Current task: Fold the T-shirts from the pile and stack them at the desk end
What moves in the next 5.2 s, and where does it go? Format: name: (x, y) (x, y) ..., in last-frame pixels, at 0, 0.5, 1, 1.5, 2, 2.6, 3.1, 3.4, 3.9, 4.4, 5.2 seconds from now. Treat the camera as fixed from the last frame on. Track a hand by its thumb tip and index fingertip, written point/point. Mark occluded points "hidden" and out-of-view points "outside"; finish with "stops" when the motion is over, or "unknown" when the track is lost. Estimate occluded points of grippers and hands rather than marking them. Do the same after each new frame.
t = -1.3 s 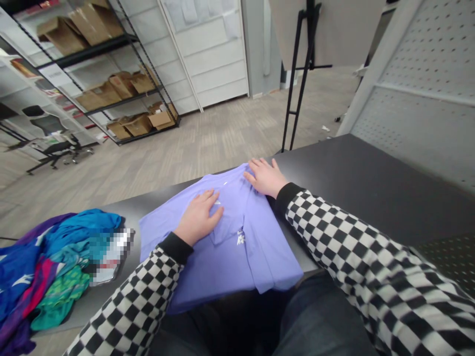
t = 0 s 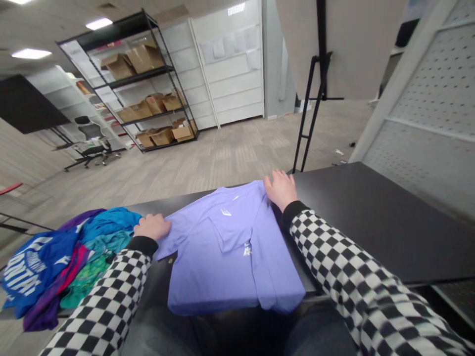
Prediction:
lavender printed T-shirt: (229, 245) (230, 245) (244, 251) (242, 249) (243, 252) (246, 251) (246, 250) (244, 249) (245, 250) (245, 251) (242, 248)
left hand: (171, 220)/(163, 219) (189, 210)/(183, 210) (251, 190)/(247, 192) (212, 201)/(217, 198) (210, 192)/(213, 193) (216, 191)/(215, 194) (215, 188)/(211, 193) (215, 184)/(213, 189) (219, 189)/(213, 196) (219, 189)/(212, 196) (208, 191)/(210, 192)
right hand: (267, 179)/(271, 173) (281, 183)/(280, 185) (276, 186)/(275, 189) (255, 211)/(261, 208) (260, 206)/(265, 207) (260, 204)/(267, 207) (262, 203)/(268, 206) (264, 196)/(269, 202) (262, 200)/(267, 205) (261, 201)/(267, 205) (234, 220)/(228, 210)

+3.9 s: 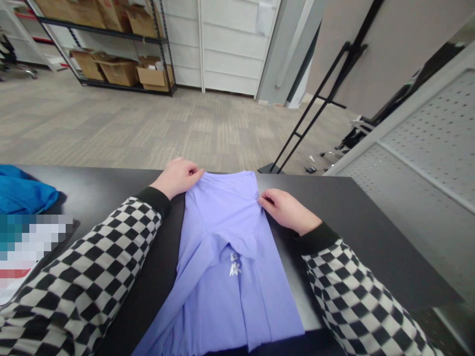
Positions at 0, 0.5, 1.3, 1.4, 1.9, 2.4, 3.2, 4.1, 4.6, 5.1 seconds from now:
lavender printed T-shirt: (226, 257) (226, 259) (226, 259) (225, 257) (216, 290) (224, 271) (223, 312) (226, 275) (226, 277) (228, 270)
left hand: (202, 172)/(193, 180) (202, 172)/(191, 179) (189, 174)/(191, 175) (181, 189)/(185, 190) outside (145, 348)/(144, 344) outside (184, 233)/(194, 215) stops
right hand: (259, 200)/(263, 206) (257, 200)/(262, 206) (222, 224)/(214, 207) (220, 226)/(212, 208) (215, 225)/(210, 207) outside outside/(190, 332) outside outside/(211, 351) outside/(221, 346)

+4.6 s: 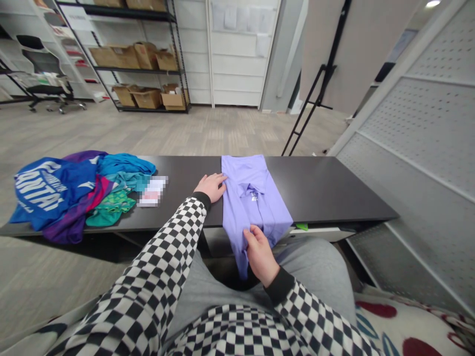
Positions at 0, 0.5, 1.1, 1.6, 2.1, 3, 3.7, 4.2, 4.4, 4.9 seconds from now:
lavender printed T-shirt: (251, 202) (252, 200) (252, 200) (250, 200) (246, 201) (252, 202) (252, 204) (251, 208) (252, 215) (259, 231)
left hand: (224, 185)/(227, 177) (224, 185)/(227, 178) (224, 185)/(227, 177) (224, 185)/(226, 178) (210, 197)/(218, 190) (228, 241)/(223, 233) (232, 239)/(230, 237) (240, 264)/(237, 257) (242, 263)/(240, 260) (229, 285)/(232, 267)
right hand: (245, 229)/(246, 231) (247, 233)/(251, 235) (248, 237)/(247, 237) (247, 236)/(246, 242) (243, 240)/(243, 249) (289, 231)/(291, 229) (271, 242)/(269, 238) unknown

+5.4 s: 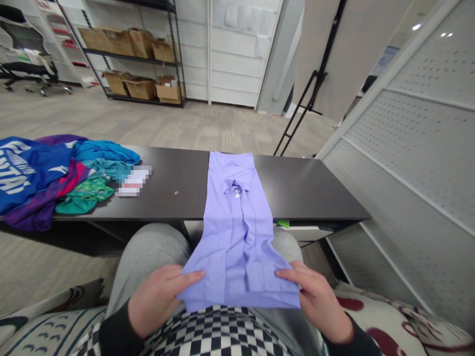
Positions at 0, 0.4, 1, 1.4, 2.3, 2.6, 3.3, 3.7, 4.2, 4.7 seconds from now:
lavender printed T-shirt: (237, 229) (238, 257) (240, 199) (234, 195) (235, 191) (235, 189) (232, 202) (230, 232) (224, 207) (227, 198)
left hand: (175, 286)/(205, 274) (185, 329)/(207, 315) (213, 174)/(217, 177) (216, 157)/(216, 157) (209, 163)/(211, 160) (210, 215)/(216, 201) (197, 225)/(205, 224) (185, 197)/(190, 197) (205, 170)/(206, 173) (206, 157)/(206, 159)
right hand: (286, 281)/(274, 276) (302, 344)/(292, 326) (280, 187)/(272, 188) (253, 162)/(254, 165) (263, 167)/(261, 163) (258, 220)/(253, 203) (273, 231)/(264, 227) (282, 215)/(278, 213) (249, 179)/(250, 182) (245, 162)/(248, 165)

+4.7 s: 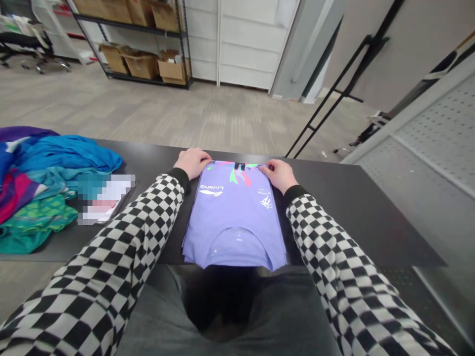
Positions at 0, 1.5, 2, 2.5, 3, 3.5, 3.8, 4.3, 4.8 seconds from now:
lavender printed T-shirt: (235, 213) (221, 222) (225, 201) (226, 199) (221, 197) (218, 202) (218, 202) (221, 205) (238, 213)
left hand: (210, 159)/(210, 161) (203, 223)/(193, 207) (222, 206)/(226, 185) (225, 192)/(215, 175) (182, 192)/(181, 179) (167, 236)/(166, 218) (157, 248)/(164, 236) (154, 251)/(166, 243) (156, 250)/(165, 245)
right hand: (260, 167)/(265, 170) (300, 253)/(290, 245) (213, 326)/(206, 327) (221, 301)/(213, 299) (222, 303)/(215, 300) (224, 309)/(216, 304) (215, 304)/(206, 300) (246, 259)/(241, 257) (272, 230)/(269, 219)

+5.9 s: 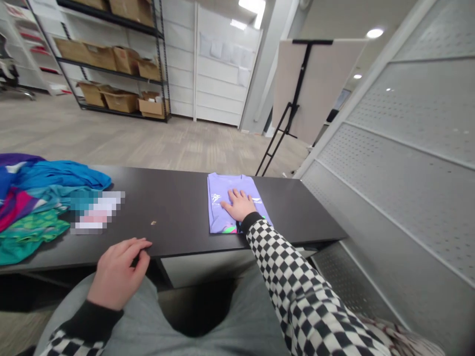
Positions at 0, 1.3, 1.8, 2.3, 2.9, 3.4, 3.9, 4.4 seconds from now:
lavender printed T-shirt: (236, 203) (293, 194) (291, 194) (295, 193) (286, 195) stops
bright azure blue T-shirt: (65, 178) (65, 178) (65, 178) (65, 178) (65, 178) (65, 178) (98, 152) (137, 121)
right hand: (223, 202)/(230, 191) (290, 199)/(288, 191) (295, 202)/(293, 193) (290, 198)/(290, 194) (249, 202)/(245, 199) stops

